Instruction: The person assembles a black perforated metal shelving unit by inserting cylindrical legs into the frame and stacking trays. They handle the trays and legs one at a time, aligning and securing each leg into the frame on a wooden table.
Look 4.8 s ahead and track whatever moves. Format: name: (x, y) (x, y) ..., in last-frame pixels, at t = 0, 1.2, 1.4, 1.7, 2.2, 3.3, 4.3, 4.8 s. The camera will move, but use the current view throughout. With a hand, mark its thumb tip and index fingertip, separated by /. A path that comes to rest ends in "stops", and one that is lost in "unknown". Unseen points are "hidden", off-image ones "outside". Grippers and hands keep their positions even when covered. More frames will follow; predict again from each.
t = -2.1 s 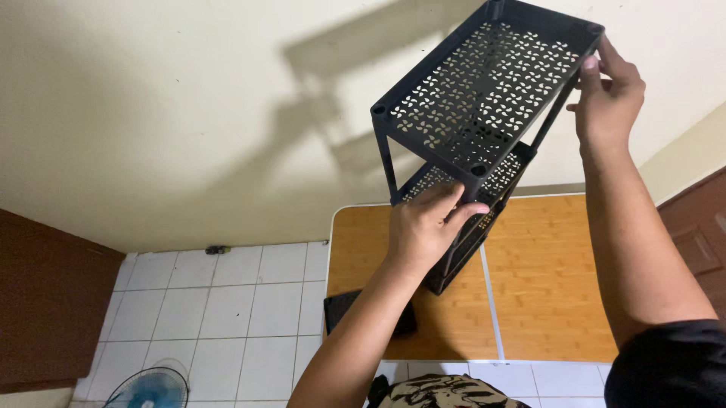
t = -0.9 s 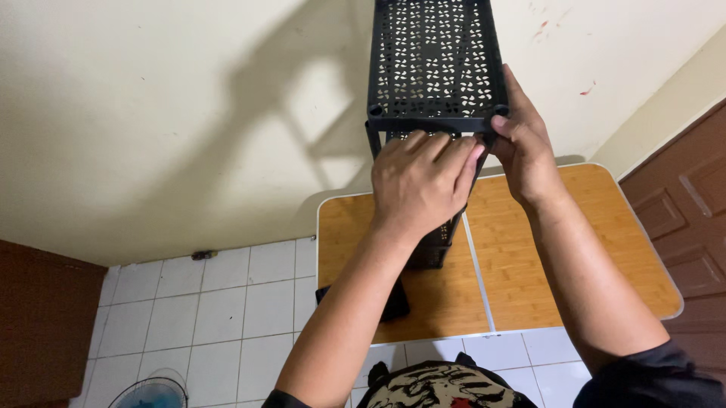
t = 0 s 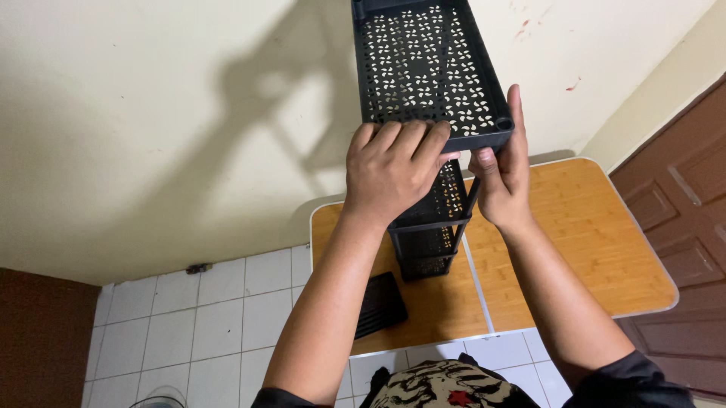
black perforated tray: (422, 68) (431, 71) (432, 72) (432, 72) (433, 68) (454, 30) (442, 44) (405, 29)
black tiered shelving rack: (431, 206) (437, 208) (438, 208) (440, 208) (437, 197) (418, 175) stops
left hand: (455, 150)/(440, 128) (443, 141)/(444, 140) (455, 144)/(442, 142) (455, 147)/(442, 139) (426, 148)/(372, 103) (380, 112)/(390, 94) (367, 100)/(384, 93) (311, 101)/(335, 80)
right hand: (481, 143)/(520, 92) (493, 159)/(525, 125) (499, 158)/(533, 122) (493, 157)/(527, 115) (513, 154)/(525, 110) (518, 82)/(509, 37) (505, 64)/(481, 50) (488, 53)/(485, 28)

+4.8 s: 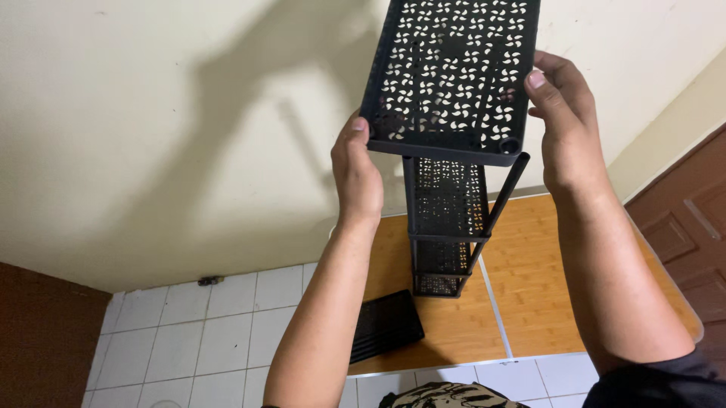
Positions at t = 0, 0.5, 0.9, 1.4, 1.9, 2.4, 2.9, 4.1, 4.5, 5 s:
black perforated tray: (453, 54) (384, 93) (352, 150) (336, 181) (320, 188) (337, 197) (364, 236) (393, 312) (395, 322) (393, 324)
left hand: (357, 119)/(378, 100) (213, 153)/(260, 136) (163, 169)/(220, 159) (191, 193)/(214, 187) (238, 252)/(197, 213) (231, 251)/(200, 212) (242, 281)/(233, 262) (321, 315)/(316, 304) stops
right hand: (536, 80)/(531, 55) (460, 80)/(488, 27) (419, 121)/(415, 93) (406, 171)/(409, 139) (390, 182)/(390, 144) (374, 201)/(382, 171) (387, 249)/(396, 231) (400, 302)/(410, 286) (401, 310)/(412, 293) (397, 314)/(408, 293)

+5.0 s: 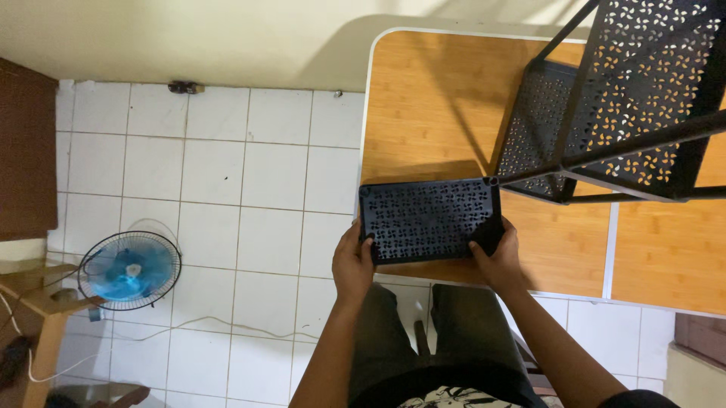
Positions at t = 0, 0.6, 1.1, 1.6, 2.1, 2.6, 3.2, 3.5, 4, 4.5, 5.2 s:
black tiered shelving rack: (638, 96) (638, 96) (638, 96) (638, 96) (638, 96) (638, 96) (638, 96) (706, 35) (725, 47) outside outside
left hand: (368, 239)/(358, 215) (364, 241)/(354, 215) (369, 260)/(353, 231) (351, 291)/(315, 247) outside/(121, 335) unknown
right hand: (474, 243)/(502, 217) (481, 248)/(498, 217) (485, 254)/(511, 229) (507, 283)/(539, 245) (574, 339)/(624, 271) outside unknown

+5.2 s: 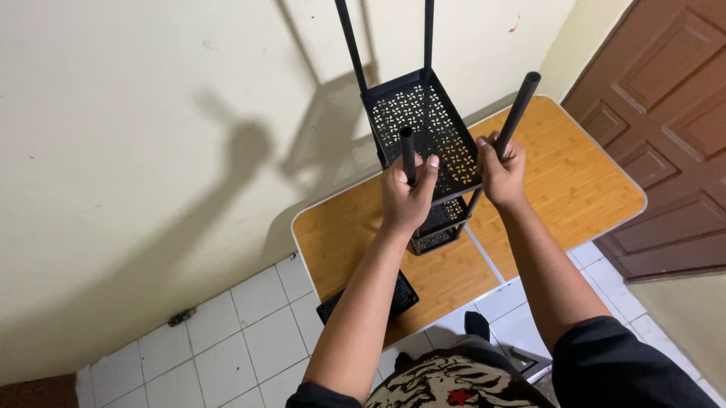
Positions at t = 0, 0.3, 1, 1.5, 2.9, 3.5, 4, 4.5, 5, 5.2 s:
left hand: (435, 158)/(419, 184) (431, 151)/(418, 176) (438, 154)/(425, 180) (441, 156)/(427, 179) (440, 150)/(433, 180) (436, 159)/(426, 187) (445, 170)/(424, 189) (442, 161)/(430, 176) (438, 163)/(423, 190) (439, 173)/(422, 192)
right hand: (481, 141)/(489, 160) (476, 138)/(485, 154) (438, 199)/(422, 185) (435, 202)/(429, 189) stops

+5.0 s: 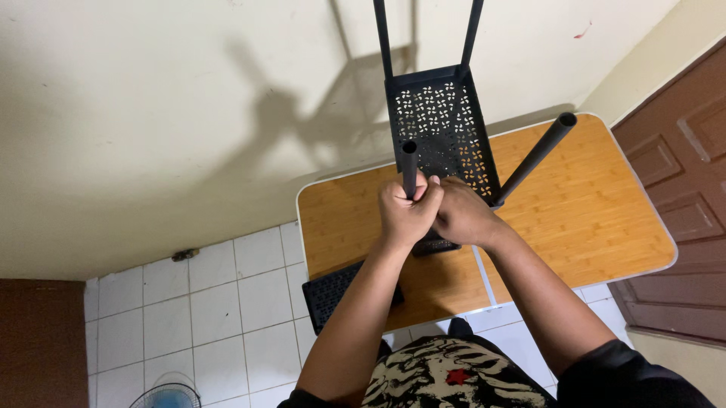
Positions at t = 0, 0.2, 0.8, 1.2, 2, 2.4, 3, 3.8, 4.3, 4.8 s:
left hand: (435, 178)/(413, 203) (435, 187)/(411, 204) (433, 181)/(416, 188) (446, 175)/(417, 199) (438, 190)/(407, 199) (444, 174)/(414, 192) (432, 183)/(413, 180) (424, 192)/(419, 181) (428, 196)/(409, 193) (424, 196)/(411, 192)
right hand: (431, 213)/(424, 204) (429, 215)/(424, 206) (428, 215)/(417, 203) (430, 212)/(420, 203) (423, 216)/(423, 205) (428, 211)/(419, 194) (426, 208)/(426, 205) (417, 211)/(417, 201) stops

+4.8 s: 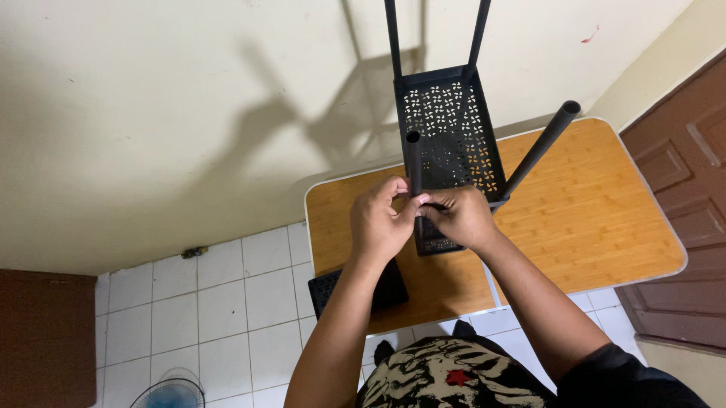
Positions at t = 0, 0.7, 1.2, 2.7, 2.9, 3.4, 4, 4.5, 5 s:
left hand: (425, 195)/(412, 191) (431, 198)/(407, 198) (426, 196)/(412, 194) (430, 198)/(405, 192) (428, 194)/(406, 194) (426, 196)/(412, 193) (427, 189)/(404, 186) (421, 188)/(408, 184) (427, 186)/(401, 182)

